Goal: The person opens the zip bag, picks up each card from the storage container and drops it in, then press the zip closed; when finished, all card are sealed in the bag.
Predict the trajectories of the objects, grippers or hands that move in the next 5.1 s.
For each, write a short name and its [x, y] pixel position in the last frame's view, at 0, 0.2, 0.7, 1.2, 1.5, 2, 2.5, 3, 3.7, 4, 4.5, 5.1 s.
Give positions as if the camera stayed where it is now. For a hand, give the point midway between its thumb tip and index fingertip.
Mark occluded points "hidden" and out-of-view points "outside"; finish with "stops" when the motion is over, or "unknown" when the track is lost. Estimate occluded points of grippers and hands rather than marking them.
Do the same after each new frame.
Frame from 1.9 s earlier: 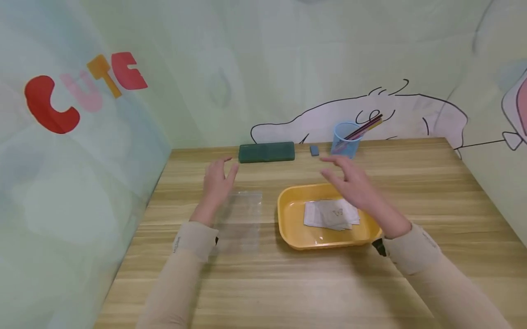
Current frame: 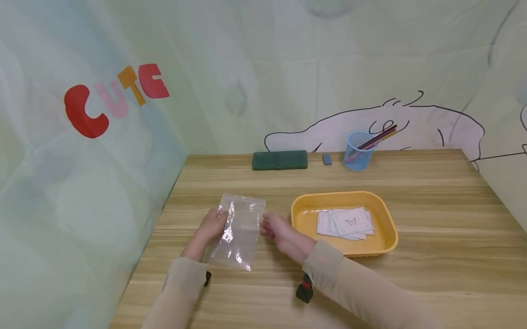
clear plastic zip bag: [238, 232] [237, 228] [249, 206] [288, 204] [300, 205] [302, 192] [309, 176] [320, 181] [313, 188] [312, 190] [305, 191] [294, 197]
left hand: [217, 215] [216, 213] [225, 187] [263, 180] [282, 180] [290, 175] [315, 183] [316, 185] [311, 194] [308, 195] [300, 202] [322, 205]
right hand: [252, 218] [248, 219] [257, 202] [302, 199] [325, 179] [323, 187] [325, 183] [315, 194] [318, 195] [322, 192] [326, 190] [316, 198]

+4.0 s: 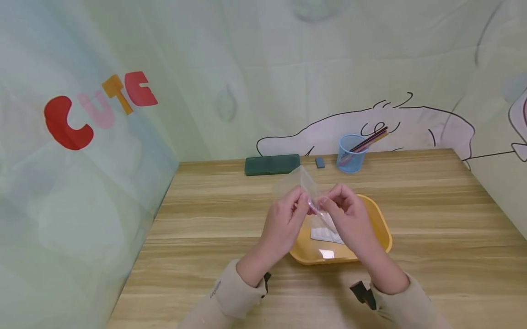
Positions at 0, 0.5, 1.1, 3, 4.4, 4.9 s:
clear plastic zip bag: [303, 196] [296, 197] [285, 203] [261, 211] stops
white card with butterfly print: [341, 228] [341, 228] hidden hidden [329, 237] [331, 219]
left hand: [299, 201] [290, 209] [313, 211] [269, 210] stops

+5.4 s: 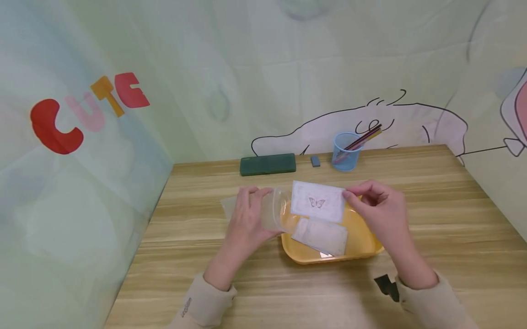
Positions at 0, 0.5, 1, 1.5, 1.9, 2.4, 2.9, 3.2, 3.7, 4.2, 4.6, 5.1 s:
clear plastic zip bag: [257, 211] [259, 209] [264, 213] [267, 215] [260, 212] [251, 213] stops
white card with butterfly print: [317, 202] [304, 210] [289, 217] [282, 220] [270, 217] [263, 216] stops
plain white card: [326, 238] [326, 238] [326, 238] [326, 238] [326, 238] [326, 238] [327, 233] [327, 234] [328, 238] [329, 221] [325, 207] [317, 212]
left hand: [268, 210] [272, 208] [281, 214] [285, 216] [271, 212] [262, 213] stops
right hand: [335, 192] [318, 201] [296, 205] [285, 209] [314, 211] [329, 236] [328, 236] [328, 235] [328, 227] [329, 210] [333, 197] [326, 198]

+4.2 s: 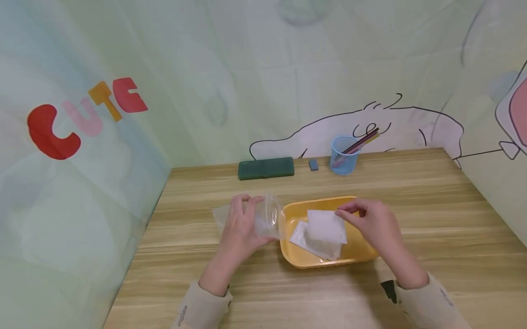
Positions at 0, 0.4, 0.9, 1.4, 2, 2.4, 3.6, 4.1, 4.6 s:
plain white card: [326, 226] [321, 212] [313, 217] [296, 225] [291, 230] [284, 232] [274, 227] [265, 225] [268, 225]
left hand: [260, 217] [261, 218] [262, 218] [266, 220] [272, 223] [274, 224] [270, 222] [265, 220] [266, 221]
right hand: [328, 213] [331, 201] [324, 202] [309, 206] [301, 211] [293, 214] [303, 211] [320, 229] [325, 240]

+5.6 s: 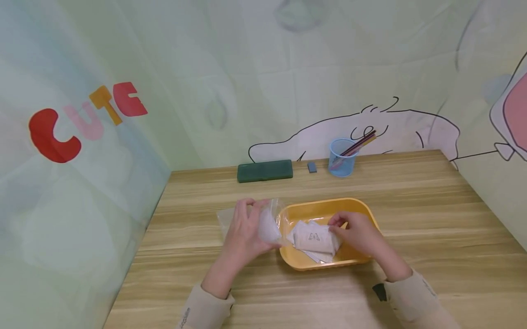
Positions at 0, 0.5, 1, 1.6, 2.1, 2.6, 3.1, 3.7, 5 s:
white card with butterfly print: [314, 237] [319, 230] [319, 218] [316, 214] [304, 221] [296, 224] [287, 227] [283, 228] [270, 228]
right hand: [319, 227] [320, 215] [323, 206] [327, 201] [315, 205] [305, 209] [295, 213] [284, 211] [317, 241]

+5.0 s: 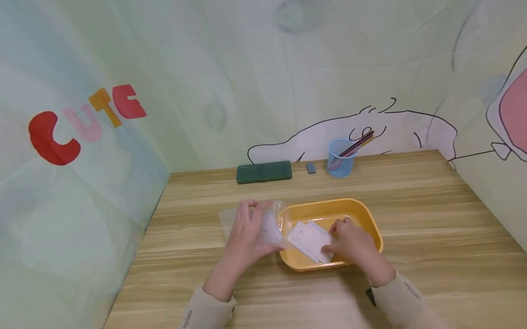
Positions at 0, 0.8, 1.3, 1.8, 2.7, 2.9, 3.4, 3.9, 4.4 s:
plain white card: [315, 241] [317, 238] [318, 233] [320, 228] [325, 210] [319, 212] [306, 223] [299, 226] [291, 228]
right hand: [316, 241] [320, 239] [322, 226] [322, 216] [330, 197] [327, 198] [314, 205] [306, 209] [293, 212]

